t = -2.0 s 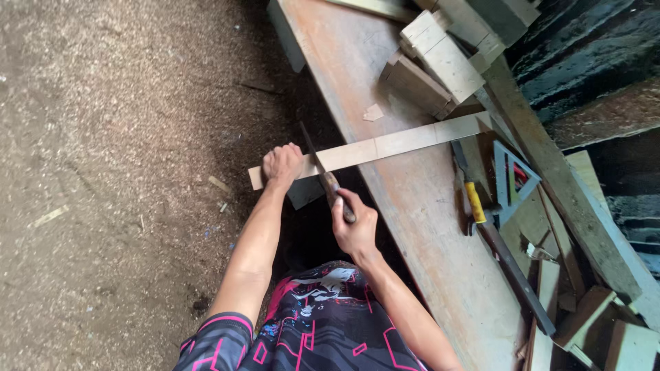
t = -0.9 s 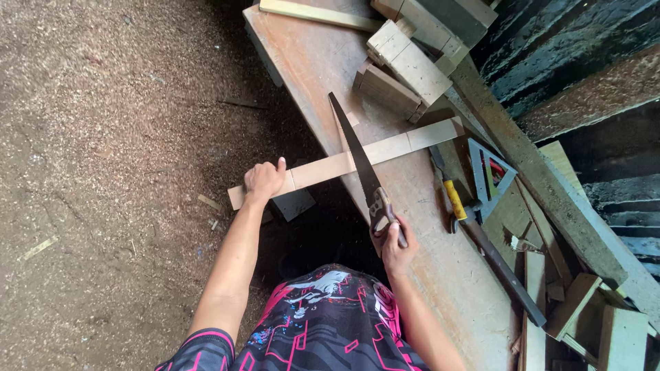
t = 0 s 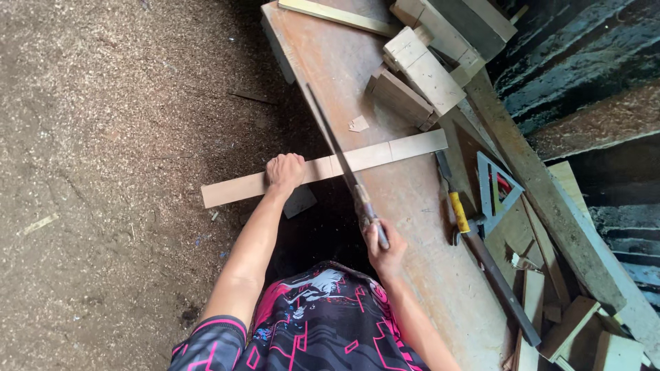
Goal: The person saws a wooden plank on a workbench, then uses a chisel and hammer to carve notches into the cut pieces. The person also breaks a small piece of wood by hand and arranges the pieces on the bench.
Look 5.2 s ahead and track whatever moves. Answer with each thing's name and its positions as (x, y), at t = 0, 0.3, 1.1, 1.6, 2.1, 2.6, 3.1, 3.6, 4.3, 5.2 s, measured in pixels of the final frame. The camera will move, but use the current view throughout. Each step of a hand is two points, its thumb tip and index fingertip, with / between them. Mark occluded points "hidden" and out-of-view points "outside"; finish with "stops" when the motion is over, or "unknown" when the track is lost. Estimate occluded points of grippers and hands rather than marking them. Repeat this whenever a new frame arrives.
hand saw: (349, 173) (337, 180) (329, 190) (334, 179) (324, 180) (327, 184) (319, 195) (334, 199) (327, 195) (340, 184)
left hand: (297, 154)/(294, 168) (295, 157)/(291, 171) (290, 168)/(288, 181) (296, 169)/(293, 180) (287, 166)/(286, 185) (286, 162)/(285, 178) (287, 165)/(286, 177) (288, 165)/(287, 178) (287, 161)/(286, 178) (295, 160)/(293, 179)
right hand: (373, 225)/(374, 221) (355, 224)/(360, 220) (339, 228)/(345, 227) (344, 215)/(351, 212) (334, 214)/(341, 208) (335, 218)/(342, 213) (317, 243)/(326, 235) (361, 233)/(361, 234) (333, 233)/(343, 214) (355, 211)/(356, 199)

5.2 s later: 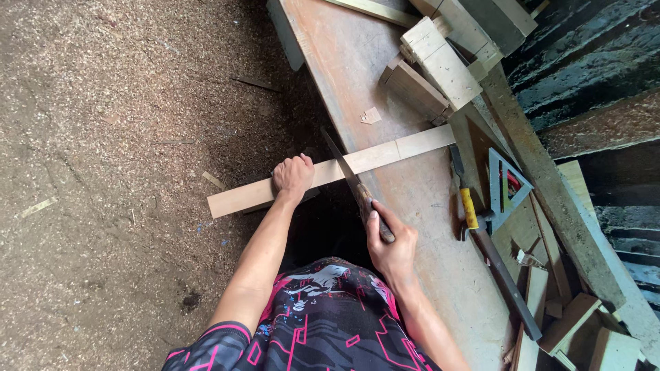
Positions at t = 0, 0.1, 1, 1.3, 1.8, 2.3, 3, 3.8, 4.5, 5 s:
hand saw: (357, 185) (353, 186) (347, 173) (350, 177) (350, 178) (353, 170) (349, 179) (352, 183) (350, 175) (353, 178)
right hand: (372, 214)/(373, 202) (367, 217)/(368, 204) (353, 198)/(354, 186) (360, 200)/(362, 190) (362, 202)/(364, 192) (367, 189)/(366, 180) (362, 204)/(363, 194) (364, 210)/(365, 199) (360, 199)/(360, 186) (367, 203)/(369, 192)

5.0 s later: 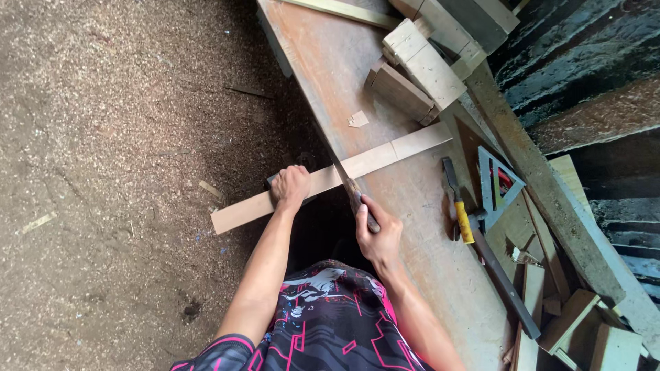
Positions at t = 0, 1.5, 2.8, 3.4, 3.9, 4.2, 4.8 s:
hand saw: (348, 182) (351, 203) (348, 185) (340, 165) (341, 184) stops
left hand: (298, 168)/(299, 184) (301, 169)/(299, 183) (299, 163)/(298, 182) (298, 156)/(296, 169) (300, 168)/(296, 176) (299, 165)/(298, 179) (300, 165)/(299, 182)
right hand: (363, 207)/(364, 196) (366, 241)/(365, 227) (368, 211)/(366, 202) (356, 167)/(356, 164) (350, 209)/(349, 196) (363, 217)/(363, 206) (356, 208)/(355, 198)

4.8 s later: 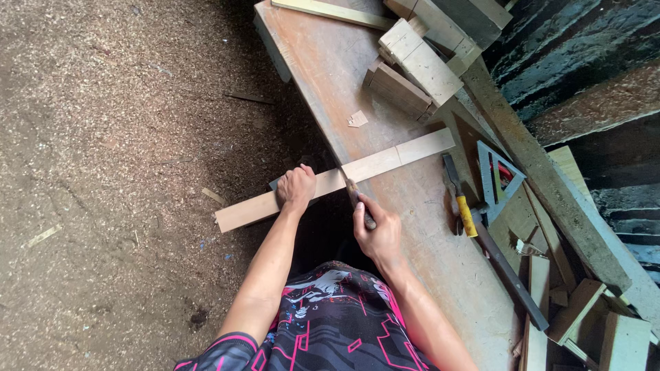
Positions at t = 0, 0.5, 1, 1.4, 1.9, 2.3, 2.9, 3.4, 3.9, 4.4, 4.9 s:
hand saw: (349, 183) (345, 173) (347, 167) (343, 183) (360, 171) (383, 182) (377, 170) (376, 170) (340, 183) (342, 185) (337, 172)
long thin wooden plank: (336, 178) (335, 179) (336, 174) (334, 178) (331, 179) (319, 179) (314, 183) (273, 193) (265, 196) (267, 196) (270, 201)
left hand: (303, 165)/(302, 183) (303, 165)/(303, 185) (304, 164)/(302, 180) (301, 170)/(298, 178) (302, 166)/(296, 181) (286, 167)/(282, 181) (334, 153)/(324, 165) (292, 157)/(289, 173) (284, 160)/(284, 180) (283, 162)/(284, 180) (288, 166)/(288, 186)
right hand: (359, 205)/(359, 195) (358, 189)/(358, 183) (359, 183)/(358, 179) (355, 207)/(354, 196) (377, 213)/(378, 201) (418, 224)/(410, 216) (417, 210)/(403, 214) (408, 208)/(405, 206) (357, 216)/(360, 205) (362, 216)/(363, 207) (352, 191)/(353, 185)

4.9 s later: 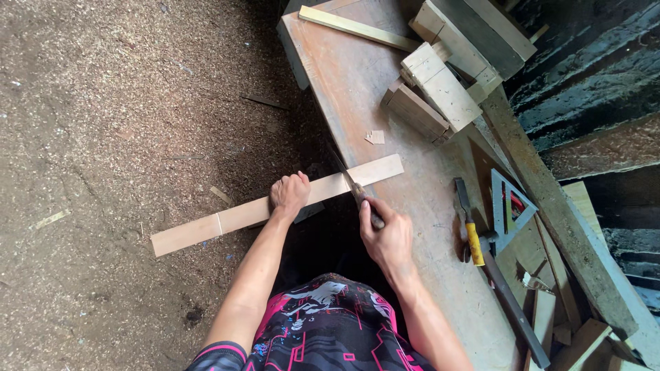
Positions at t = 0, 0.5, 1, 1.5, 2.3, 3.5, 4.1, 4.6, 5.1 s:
hand saw: (352, 183) (350, 176) (358, 185) (349, 173) (355, 194) (357, 198) (355, 198) (382, 205) (529, 252)
long thin wooden plank: (278, 204) (282, 197) (280, 200) (276, 198) (280, 199) (272, 190) (274, 203) (277, 199) (396, 219)
left hand: (301, 172)/(298, 191) (300, 166)/(297, 182) (301, 170)/(299, 186) (297, 162)/(293, 174) (300, 163)/(297, 177) (312, 154)/(309, 167) (314, 170)/(311, 184) (320, 166)/(312, 179) (452, 242)/(431, 246)
right hand: (365, 203)/(366, 198) (356, 193)/(357, 189) (370, 205)/(371, 199) (362, 192)/(362, 185) (365, 226)/(365, 215) (370, 236)/(369, 225) (362, 221)/(362, 212) (392, 251)/(394, 240) (477, 284)/(490, 280)

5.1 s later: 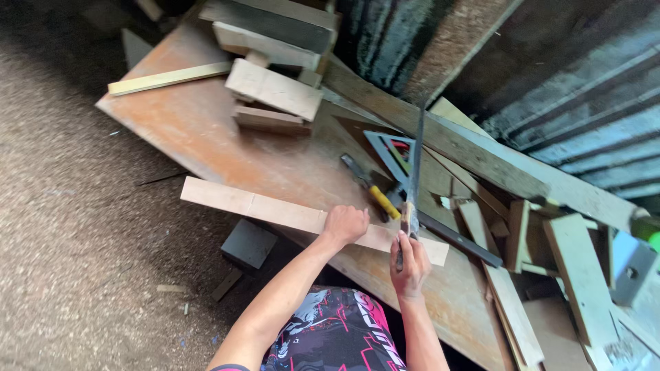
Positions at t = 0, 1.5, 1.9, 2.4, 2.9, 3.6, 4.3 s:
hand saw: (412, 191) (449, 184) stops
long thin wooden plank: (312, 221) (358, 259) (361, 241) (365, 238) (362, 249) (390, 265) (366, 244)
left hand: (368, 212)/(356, 224) (323, 200)/(309, 213) (327, 185)/(314, 200) (330, 180)/(317, 195) (328, 179)/(317, 191) (335, 182)/(328, 202) (347, 199)/(328, 210)
right hand: (395, 240)/(401, 231) (323, 205)/(323, 227) (329, 194)/(331, 216) (331, 189)/(333, 211) (337, 191)/(334, 211) (324, 198)/(329, 204) (357, 208)/(355, 231)

